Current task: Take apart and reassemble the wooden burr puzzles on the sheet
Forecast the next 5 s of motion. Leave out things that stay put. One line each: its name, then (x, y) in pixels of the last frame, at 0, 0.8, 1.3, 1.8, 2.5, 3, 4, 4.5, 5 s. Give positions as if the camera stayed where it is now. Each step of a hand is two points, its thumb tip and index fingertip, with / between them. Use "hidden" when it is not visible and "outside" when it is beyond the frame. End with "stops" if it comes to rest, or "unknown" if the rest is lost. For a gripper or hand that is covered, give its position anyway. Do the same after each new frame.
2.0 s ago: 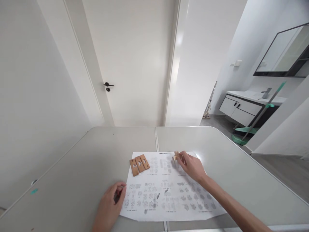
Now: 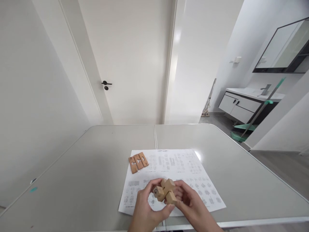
pale notched wooden block: (165, 192) (165, 177) (162, 181) (169, 178) (175, 178) (176, 181) (154, 165) (145, 158) (145, 157)
pale notched wooden block: hidden hidden (179, 182) (182, 179) (182, 179) (182, 182) (156, 162) (148, 156) (148, 156)
pale notched wooden block: hidden hidden (169, 178) (171, 186) (191, 179) (184, 185) (160, 163) (151, 155) (151, 155)
left hand: (170, 205)/(166, 184) (167, 176)/(169, 178) (162, 175)/(166, 176) (175, 190)/(172, 188) (176, 182)/(172, 174) (186, 197)/(178, 177) unknown
right hand: (171, 197)/(169, 191) (171, 188)/(166, 178) (178, 189)/(176, 176) (178, 188)/(179, 189) (198, 176)/(199, 183) (184, 176)/(186, 182) (187, 177)/(186, 181) stops

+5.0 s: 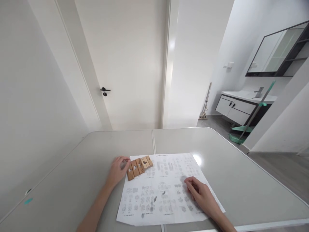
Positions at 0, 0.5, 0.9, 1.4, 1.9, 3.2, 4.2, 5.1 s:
left hand: (130, 161)/(130, 161) (140, 162)/(142, 159) (129, 160)/(130, 159) (126, 161)/(127, 160) (126, 161)/(127, 161) (127, 161)/(128, 161) (140, 175)/(136, 160) (142, 173)/(138, 161)

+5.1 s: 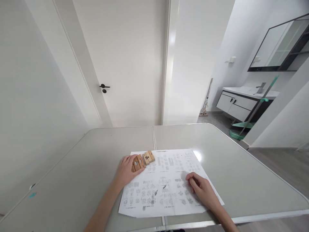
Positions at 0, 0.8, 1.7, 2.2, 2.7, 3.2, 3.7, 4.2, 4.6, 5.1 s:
brown notched wooden slat: (133, 168) (132, 168) (162, 190) (166, 193) (159, 179) (158, 179) (174, 187) (171, 187) (170, 188) (176, 185)
brown cross-notched wooden slat: (137, 164) (135, 165) (170, 187) (176, 189) (172, 194) stops
brown slotted wooden slat: (141, 161) (139, 163) (172, 186) (179, 190) (180, 189) (181, 186) (180, 179) (175, 180) (174, 180) (178, 184)
left hand: (142, 168)/(138, 156) (141, 169)/(136, 158) (174, 203)/(170, 174) (180, 212)/(173, 173) (157, 191)/(162, 174) (156, 183)/(154, 188) (169, 189)/(166, 202) (168, 187)/(167, 201) (167, 187)/(165, 200) (171, 189)/(176, 190)
right hand: (190, 179)/(187, 182) (190, 178)/(187, 182) (190, 178)/(187, 181) (189, 180)/(187, 183) (183, 199)/(183, 199) (189, 195)/(188, 196) (184, 189)/(180, 189) (186, 198)/(178, 178) stops

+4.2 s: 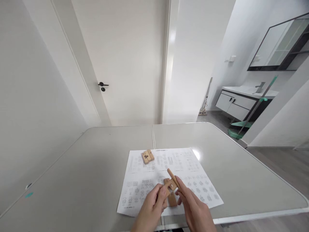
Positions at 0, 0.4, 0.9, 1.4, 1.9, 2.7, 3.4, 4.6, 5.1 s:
brown notched wooden slat: (170, 187) (170, 188) (175, 185) (177, 182) (179, 185) (159, 173) (151, 175) (162, 183) (165, 189)
brown cross-notched wooden slat: (172, 198) (172, 198) (172, 198) (172, 198) (172, 195) (171, 191) (174, 183) (171, 189) (169, 197)
brown slotted wooden slat: (174, 179) (173, 179) (177, 184) (171, 184) (175, 192) (158, 179) (152, 181) (160, 189) (167, 194)
left hand: (167, 187)/(166, 200) (166, 187)/(164, 200) (171, 188)/(175, 190) (173, 187)/(177, 194) (174, 191)/(179, 199) (158, 183)/(161, 193) (155, 186)/(160, 186) (162, 192)/(163, 206) (170, 210)/(174, 211)
right hand: (185, 198)/(178, 178) (187, 199)/(177, 179) (184, 199)/(179, 179) (185, 202)/(174, 183) (185, 208)/(177, 199) (173, 198)/(177, 192) (179, 186)/(174, 199) (179, 197)/(175, 203) (174, 203)/(168, 215)

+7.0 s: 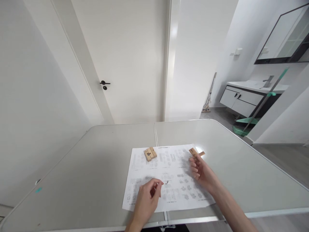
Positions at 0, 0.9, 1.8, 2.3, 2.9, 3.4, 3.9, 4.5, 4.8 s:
pale notched wooden block: (147, 155) (149, 154) (169, 187) (167, 187) (167, 187) (168, 188) (166, 186) stops
pale notched wooden block: (150, 154) (152, 152) (174, 185) (172, 188) stops
pale notched wooden block: (154, 153) (155, 151) (177, 185) (177, 186) (177, 186) (177, 186) (177, 185) stops
left hand: (163, 183)/(164, 190) (156, 157)/(151, 145) (181, 201)/(175, 175) (172, 200)/(165, 173) (171, 200)/(165, 176) (172, 200)/(167, 179) (169, 195)/(165, 176) stops
right hand: (196, 154)/(192, 163) (185, 178)/(188, 188) (185, 177)/(188, 187) (185, 178)/(187, 187) (185, 178)/(187, 186) (185, 179)/(186, 186) (178, 199)/(178, 187) (180, 193)/(179, 184) (180, 196)/(179, 185)

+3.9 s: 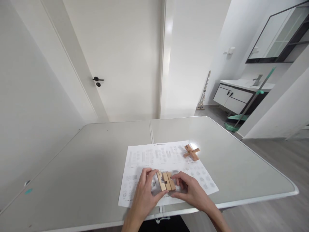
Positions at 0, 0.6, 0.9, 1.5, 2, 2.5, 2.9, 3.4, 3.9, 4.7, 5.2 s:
pale notched wooden block: (161, 182) (161, 180) (162, 181) (165, 191) (159, 179) (158, 174) (159, 174) (158, 175) (160, 179) (166, 186) (167, 188)
pale notched wooden block: (171, 180) (173, 178) (173, 180) (171, 187) (173, 172) (174, 174) (172, 176) (170, 181) (171, 180) (168, 184) (167, 185)
left hand: (164, 190)/(160, 172) (162, 190)/(158, 172) (162, 191)/(159, 172) (164, 193)/(166, 179) (161, 182)/(161, 176) (158, 176)/(159, 171) (158, 176)/(159, 172) (162, 182)/(160, 169) (165, 187)/(158, 169) (174, 202)/(166, 178) (174, 205)/(166, 179)
right hand: (173, 193)/(172, 182) (174, 187)/(174, 179) (174, 190)/(173, 180) (168, 204)/(166, 190) (175, 178)/(174, 181) (175, 179)/(175, 180) (173, 181)/(172, 166) (172, 183)/(169, 181) (174, 180)/(172, 180) (171, 186)/(172, 182) (171, 185)/(172, 183)

